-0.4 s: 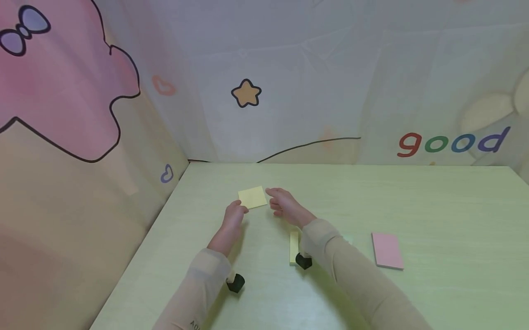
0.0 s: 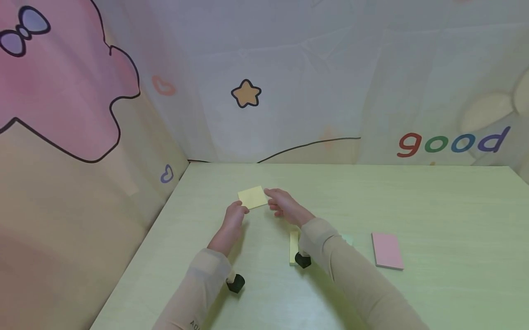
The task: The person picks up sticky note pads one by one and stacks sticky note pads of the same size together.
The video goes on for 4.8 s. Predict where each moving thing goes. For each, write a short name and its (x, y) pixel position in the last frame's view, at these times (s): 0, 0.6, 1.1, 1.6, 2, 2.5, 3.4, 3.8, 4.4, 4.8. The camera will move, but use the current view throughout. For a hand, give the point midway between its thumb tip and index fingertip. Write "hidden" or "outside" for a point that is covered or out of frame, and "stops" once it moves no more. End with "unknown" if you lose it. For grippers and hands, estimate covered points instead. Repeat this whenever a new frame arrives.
yellow square sticky note pad: (253, 197) (253, 199) (255, 202) (258, 205) (260, 209) (263, 211) (264, 212) (267, 214) (272, 215) (275, 216)
left hand: (247, 204) (247, 207) (249, 210) (251, 214) (252, 216) (253, 216) (253, 209) (256, 210) (261, 212) (264, 213)
right hand: (268, 190) (269, 192) (272, 194) (276, 195) (276, 197) (277, 200) (281, 195) (284, 195) (288, 196) (290, 202)

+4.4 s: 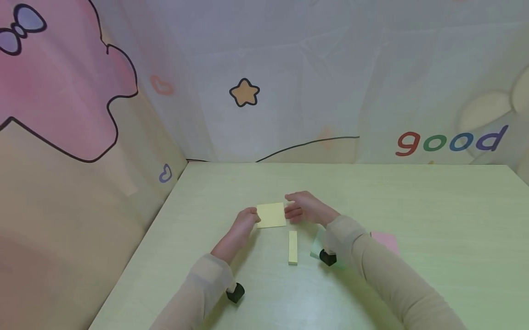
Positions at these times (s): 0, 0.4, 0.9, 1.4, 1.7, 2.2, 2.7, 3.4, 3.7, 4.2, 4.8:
right hand: (287, 196) (289, 201) (290, 204) (291, 208) (288, 209) (291, 218) (290, 219) (290, 216) (292, 218) (289, 218) (292, 202)

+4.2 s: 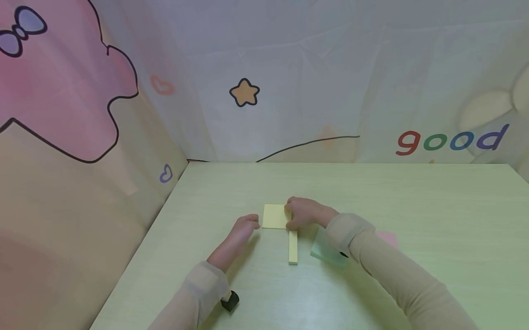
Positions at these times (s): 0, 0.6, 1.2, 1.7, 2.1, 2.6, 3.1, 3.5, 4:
left hand: (260, 218) (262, 212) (267, 209) (269, 208) (266, 210) (273, 216) (275, 216) (273, 214) (273, 212)
right hand: (289, 217) (292, 202) (290, 205) (292, 206) (288, 199) (295, 204) (296, 205) (301, 206) (304, 210)

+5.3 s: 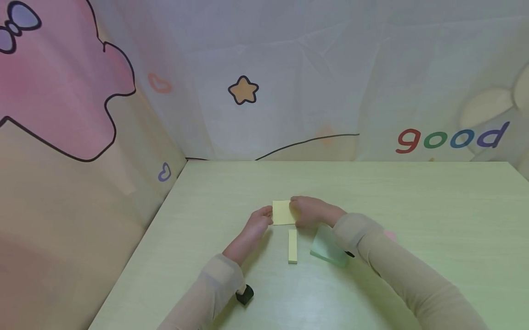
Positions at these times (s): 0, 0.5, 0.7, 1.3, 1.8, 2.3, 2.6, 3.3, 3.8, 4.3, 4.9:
yellow square sticky note pad: (287, 212) (287, 212) (287, 212) (288, 211) (289, 208) (293, 209) (296, 211) (302, 213) (307, 218) (311, 226) (318, 229)
right hand: (295, 215) (294, 214) (294, 214) (295, 215) (298, 211) (300, 210) (302, 211) (308, 213) (313, 217) (317, 224) (324, 227)

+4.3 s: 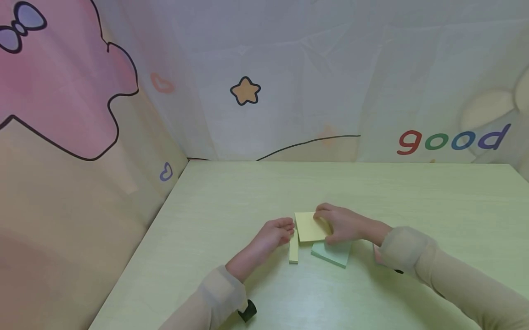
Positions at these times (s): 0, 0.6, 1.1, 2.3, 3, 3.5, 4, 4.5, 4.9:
yellow square sticky note pad: (312, 226) (319, 230) (324, 235) (327, 241) (329, 243) stops
green square sticky note pad: (331, 251) (331, 251) (331, 251) (331, 251) (331, 251) (331, 251) (331, 251) (331, 251) (344, 259)
left hand: (291, 223) (298, 228) (302, 233) (310, 239) (305, 235) (307, 235) (310, 237) unknown
right hand: (318, 224) (325, 227) (329, 232) (332, 236) (334, 236) (334, 225) (348, 240) (347, 244) (346, 244)

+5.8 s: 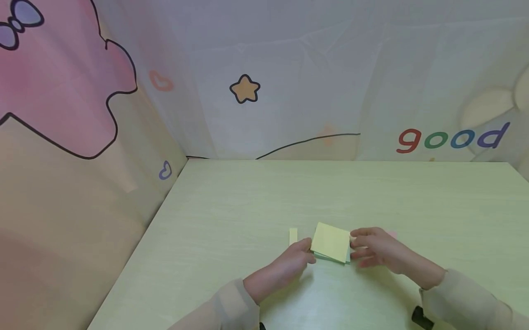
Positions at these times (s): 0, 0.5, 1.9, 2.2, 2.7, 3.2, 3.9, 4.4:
green square sticky note pad: (347, 258) (333, 259) stops
left hand: (315, 245) (317, 246) (313, 229) stops
right hand: (348, 234) (347, 236) (349, 224) (348, 225) stops

